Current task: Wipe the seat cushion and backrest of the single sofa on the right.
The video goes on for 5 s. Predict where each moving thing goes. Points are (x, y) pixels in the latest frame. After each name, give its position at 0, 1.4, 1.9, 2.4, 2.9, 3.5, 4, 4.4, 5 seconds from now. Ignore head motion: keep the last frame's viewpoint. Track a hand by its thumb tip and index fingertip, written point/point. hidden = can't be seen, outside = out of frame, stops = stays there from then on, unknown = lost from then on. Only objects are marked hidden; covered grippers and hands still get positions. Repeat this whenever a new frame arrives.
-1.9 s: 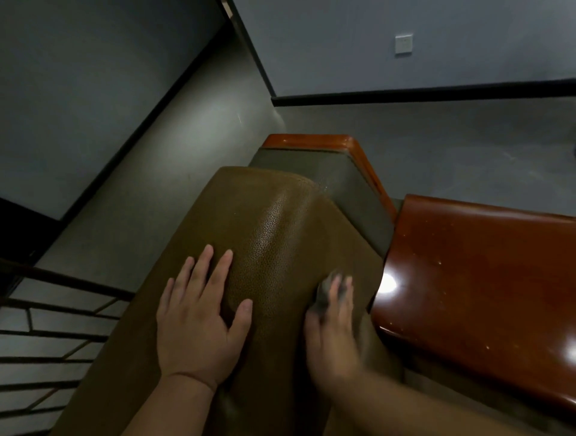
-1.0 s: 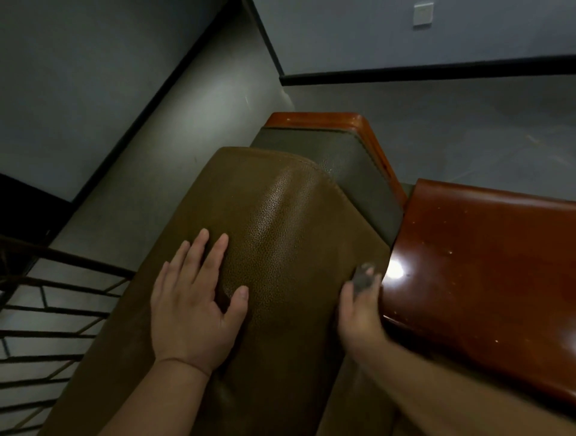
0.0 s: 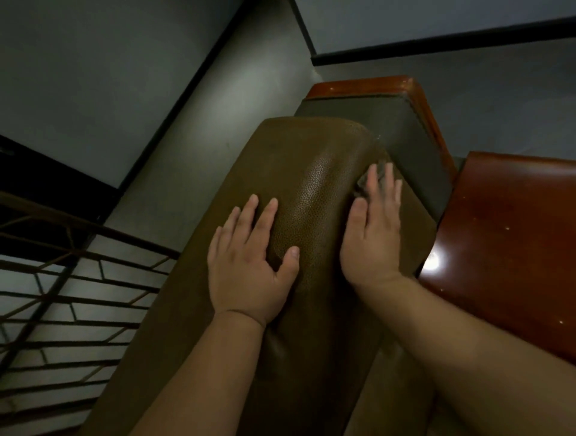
small gray cleaning cloth: (369, 184) (396, 272) (359, 261) (324, 317) (305, 368) outside (284, 394) outside (357, 360)
left hand: (291, 247)/(271, 200) (289, 343)/(253, 282) (284, 340)/(254, 283) (275, 334)/(250, 281) (275, 327)/(251, 278) outside/(172, 409) outside/(165, 415) outside/(182, 412) outside/(177, 413)
right hand: (358, 197)/(372, 164) (386, 278)/(406, 256) (338, 279)/(360, 245) (301, 351)/(319, 299) (278, 404)/(294, 347) outside (269, 420)/(284, 371) outside (342, 373)/(369, 337)

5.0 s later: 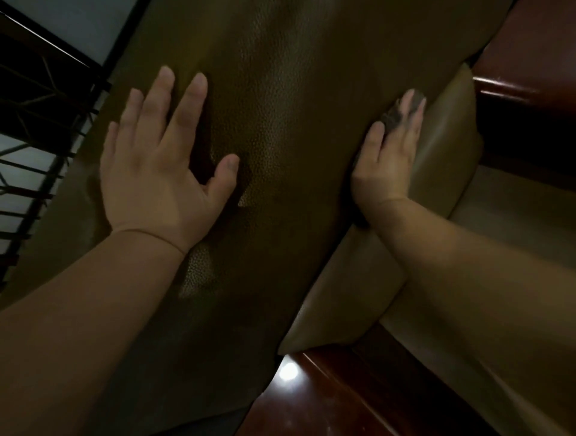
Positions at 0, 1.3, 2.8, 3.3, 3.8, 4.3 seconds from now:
small gray cleaning cloth: (396, 117) (283, 144) (190, 354) (146, 403) (165, 402) (248, 359)
left hand: (228, 153)/(190, 80) (201, 132)/(181, 73) (156, 268)/(118, 209) (83, 332)/(65, 279) (75, 338)/(51, 280) (93, 346)/(48, 290)
right hand: (379, 120)/(411, 99) (260, 168)/(291, 112) (163, 377)/(195, 321) (126, 430)/(119, 390) (156, 420)/(144, 387) (232, 367)/(263, 331)

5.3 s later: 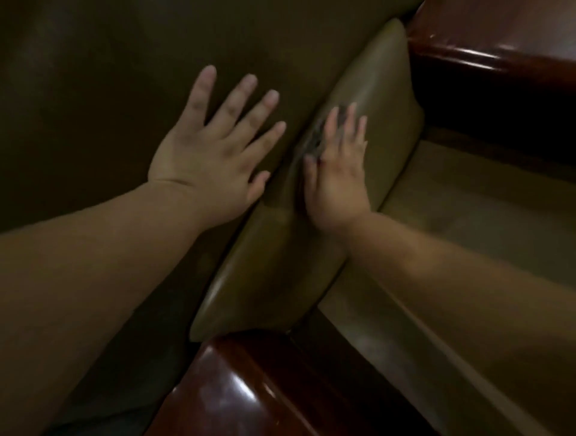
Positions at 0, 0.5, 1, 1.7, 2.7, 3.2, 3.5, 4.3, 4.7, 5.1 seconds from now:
small gray cleaning cloth: (326, 133) (402, 54) (419, 102) (404, 95) (354, 178) (337, 250) (347, 228) (444, 267) outside hidden
left hand: (274, 175)/(286, 116) (325, 169)/(332, 109) (327, 167)/(334, 112) (332, 164)/(337, 109) (268, 261)/(262, 205) (268, 264)/(259, 212) (270, 261)/(258, 211) (324, 285)/(294, 239) outside/(463, 363) unknown
right hand: (308, 155)/(333, 113) (393, 59)/(419, 31) (410, 93)/(422, 103) (383, 101)/(413, 86) (327, 184)/(366, 166) (321, 259)/(347, 244) (330, 224)/(351, 216) (433, 268)/(437, 273) outside unknown

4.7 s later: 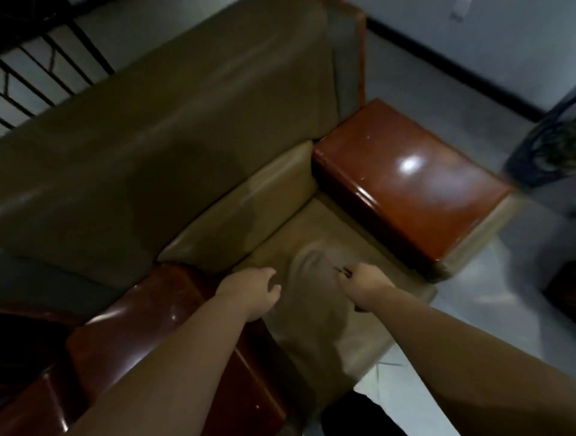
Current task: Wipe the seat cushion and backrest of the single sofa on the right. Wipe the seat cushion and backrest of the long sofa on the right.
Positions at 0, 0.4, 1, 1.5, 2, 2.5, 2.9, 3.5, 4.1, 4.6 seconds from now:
small gray cleaning cloth: (347, 273) (503, 364) outside hidden hidden outside outside outside outside outside
left hand: (280, 282)/(273, 266) (376, 344)/(366, 300) outside unknown
right hand: (337, 272)/(342, 285) (492, 372)/(507, 332) outside unknown

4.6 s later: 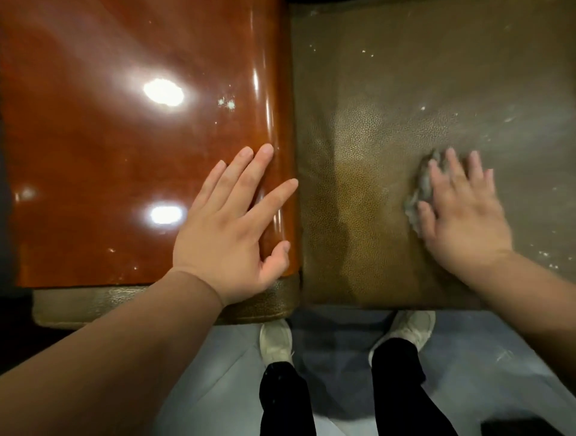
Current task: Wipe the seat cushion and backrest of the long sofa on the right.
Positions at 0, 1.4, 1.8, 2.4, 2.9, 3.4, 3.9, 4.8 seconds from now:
small gray cleaning cloth: (430, 191) (365, 106) (352, 60) (330, 31) (328, 67) (335, 71) outside (446, 49)
left hand: (283, 240)/(287, 178) (288, 237)/(279, 168) (276, 14)/outside (280, 19)/outside (278, 24)/outside (280, 22)/outside (283, 23)/outside (275, 12)/outside
right hand: (423, 202)/(434, 158) (357, 132)/(356, 93) (367, 87)/(339, 41) (320, 58)/(311, 22) (307, 102)/(287, 82) (336, 94)/(313, 71) (399, 7)/outside (426, 81)/(426, 53)

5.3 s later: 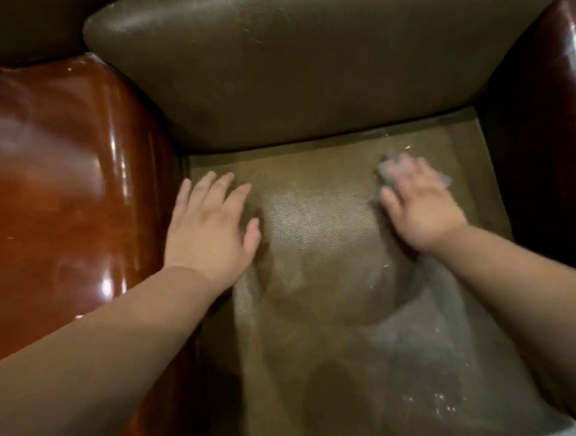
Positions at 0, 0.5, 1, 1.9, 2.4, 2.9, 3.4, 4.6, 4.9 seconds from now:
small gray cleaning cloth: (408, 174) (439, 140) (466, 128) (475, 122) (467, 130) (453, 174) (425, 227) (383, 329) (350, 391)
left hand: (253, 216)/(241, 180) (304, 199)/(285, 172) (305, 200)/(286, 173) (338, 189)/(309, 163) (335, 190)/(306, 164) (343, 196)/(319, 167) (349, 242)/(344, 205) (323, 335)/(315, 294) (306, 333)/(291, 294)
right hand: (380, 190)/(385, 164) (415, 141)/(421, 130) (443, 127)/(455, 128) (437, 114)/(468, 114) (434, 125)/(462, 116) (420, 174)/(439, 155) (400, 245)/(407, 212) (395, 342)/(374, 309) (357, 426)/(329, 396)

